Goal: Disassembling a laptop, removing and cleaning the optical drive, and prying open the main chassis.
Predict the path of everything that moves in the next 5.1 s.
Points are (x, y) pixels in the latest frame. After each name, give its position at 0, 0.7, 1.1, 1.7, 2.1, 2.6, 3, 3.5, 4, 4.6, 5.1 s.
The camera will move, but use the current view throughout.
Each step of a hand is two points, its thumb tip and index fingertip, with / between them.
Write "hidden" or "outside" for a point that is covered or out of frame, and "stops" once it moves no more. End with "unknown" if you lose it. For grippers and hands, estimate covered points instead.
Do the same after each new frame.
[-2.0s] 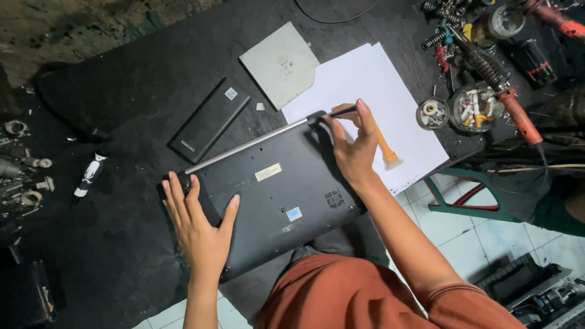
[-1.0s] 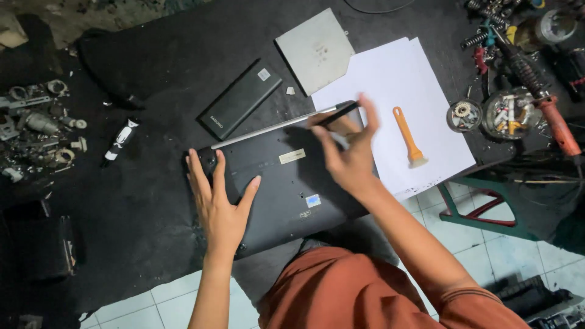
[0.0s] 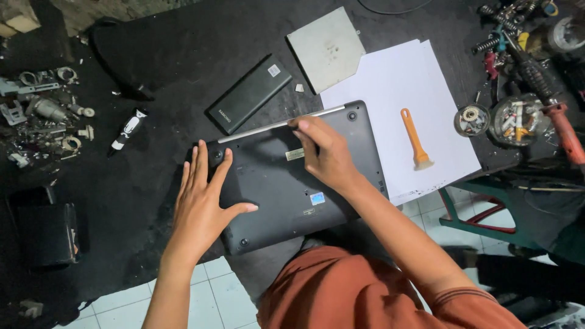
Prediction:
black precision screwdriver: (295, 123) (263, 133) (246, 136) (224, 140) (223, 130) (213, 132) (204, 133) (194, 135) (195, 133) (217, 202) (209, 215)
left hand: (254, 210)/(229, 151) (252, 211)/(229, 160) (250, 217)/(229, 161) (246, 222)/(229, 161) (247, 224)/(227, 164) (246, 223)/(222, 174) (245, 221)/(224, 173) (245, 220)/(223, 173) (246, 221)/(224, 171) (229, 236)/(215, 156) (235, 230)/(214, 156)
right hand: (295, 133)/(298, 117) (260, 140)/(271, 108) (232, 149)/(216, 129) (235, 149)/(218, 134) (225, 139)/(227, 105) (198, 153)/(179, 131) (204, 150)/(182, 132) (201, 148)/(186, 116) (200, 147)/(188, 112) (219, 209)/(210, 187) (220, 218)/(197, 225)

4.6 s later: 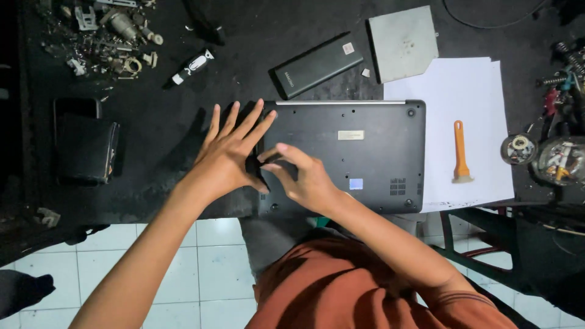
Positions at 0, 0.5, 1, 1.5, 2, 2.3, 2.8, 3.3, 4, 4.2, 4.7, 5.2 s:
black precision screwdriver: (271, 157) (258, 168) (274, 186) (292, 205) (264, 222) (265, 226) (380, 182) (361, 179) (421, 212) (415, 215) (412, 220) (345, 222)
left hand: (264, 197)/(275, 115) (273, 192)/(272, 114) (263, 182)/(273, 116) (263, 193)/(276, 115) stops
right hand: (267, 166)/(272, 140) (264, 176)/(249, 173) (266, 167)/(246, 170) (286, 211)/(293, 191) (270, 222)/(255, 230) (267, 225)/(250, 237) (366, 185)/(407, 179) (356, 183)/(367, 177) (403, 212)/(456, 208) (397, 216)/(439, 213) (397, 221)/(432, 226) (335, 222)/(346, 223)

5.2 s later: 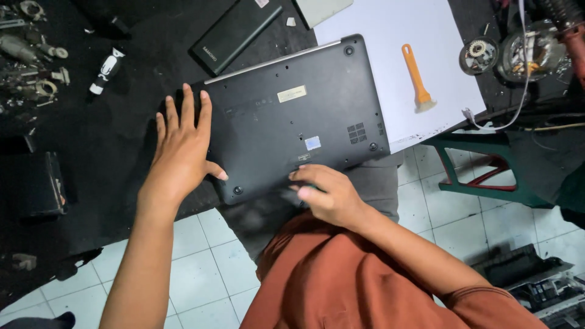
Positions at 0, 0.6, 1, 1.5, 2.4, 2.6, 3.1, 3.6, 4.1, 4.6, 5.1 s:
black precision screwdriver: (298, 186) (298, 185) (306, 188) (432, 167) (417, 141) (426, 110) (407, 107) (399, 104) (329, 131) (308, 137) (397, 24)
right hand: (293, 188)/(294, 186) (298, 191)/(299, 185) (291, 197)/(293, 183) (407, 162)/(458, 174) (404, 145)/(448, 136) (407, 117)/(457, 104) (395, 115)/(428, 98) (390, 113)/(415, 89) (326, 140)/(349, 117) (320, 141)/(303, 140) (374, 44)/(423, 4)

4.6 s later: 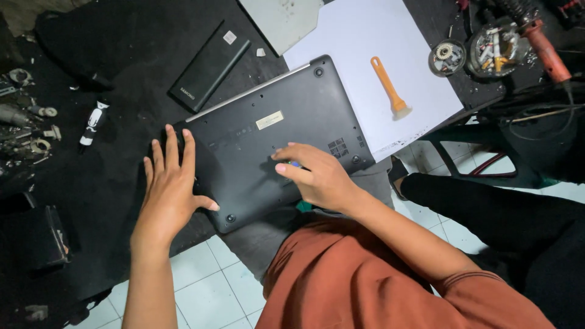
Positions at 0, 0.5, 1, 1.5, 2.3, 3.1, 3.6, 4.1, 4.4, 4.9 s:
black precision screwdriver: (285, 162) (351, 47) (337, 45) (332, 45) (354, 85) (371, 77) (374, 92) (371, 102) stops
dark gray laptop bottom cover: (276, 146) (276, 146) (276, 146) (276, 146) (276, 146) (281, 144) outside outside outside outside
left hand: (217, 206)/(187, 133) (216, 207)/(187, 134) (218, 207)/(187, 135) (217, 207)/(188, 135) (213, 188)/(186, 160) (204, 167)/(193, 149) (76, 62)/(45, 38) outside outside outside
right hand: (300, 162)/(278, 168) (335, 66)/(368, 29) (324, 56)/(349, 22) (326, 58)/(342, 21) (355, 76)/(352, 61) (376, 76)/(366, 65) (379, 87)/(363, 84) (372, 95)/(357, 88) (372, 95)/(356, 87) (372, 93)/(357, 92)

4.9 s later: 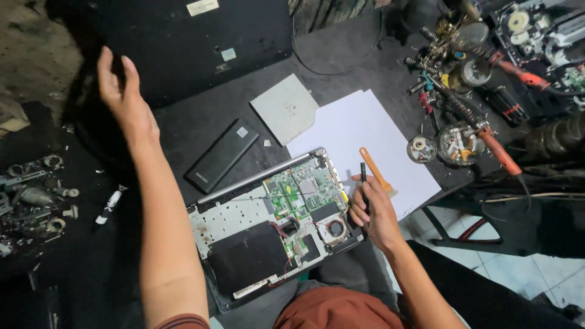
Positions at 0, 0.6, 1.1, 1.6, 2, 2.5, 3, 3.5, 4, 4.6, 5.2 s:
dark gray laptop bottom cover: (197, 38) (234, 102) stops
thin black wire: (256, 198) (256, 198) (257, 199) (257, 199) (276, 188) (257, 206) (242, 220) (228, 233) (222, 233) (291, 178) (127, 130)
left hand: (125, 62)/(106, 48) (251, 218)/(254, 203) (292, 205)/(289, 200) (317, 194)/(310, 194) (275, 185)/(271, 182) (283, 243)/(281, 231) (307, 218)/(304, 213) (301, 215)/(302, 213) (301, 220)/(299, 212) (296, 205)/(291, 201) (76, 114)/(87, 111)

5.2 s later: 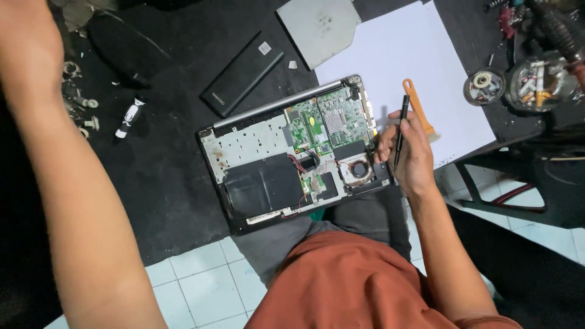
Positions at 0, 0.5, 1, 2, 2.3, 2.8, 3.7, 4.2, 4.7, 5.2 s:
black precision screwdriver: (400, 132) (400, 133) (399, 131) (311, 155) (310, 156) (310, 157) (337, 177) (340, 174) stops
black laptop battery pack: (262, 186) (262, 186) (262, 186) (262, 186) (262, 186) (262, 186) (265, 192) (235, 16) outside outside
thin black wire: (137, 33) (186, 50) (238, 69) (238, 69) (238, 69) (238, 69) (238, 69) hidden hidden hidden
left hand: (73, 1)/outside (64, 14)/(73, 12) (286, 181)/(279, 153) (295, 180)/(281, 151) (296, 180)/(282, 151) (297, 179)/(282, 151) (262, 170)/(261, 173) outside outside outside
right hand: (402, 122)/(392, 119) (401, 123)/(399, 125) (399, 127)/(397, 121) (313, 158)/(313, 150) (314, 158)/(313, 149) (314, 160)/(311, 149) (330, 164)/(331, 161) (332, 162)/(335, 161) stops

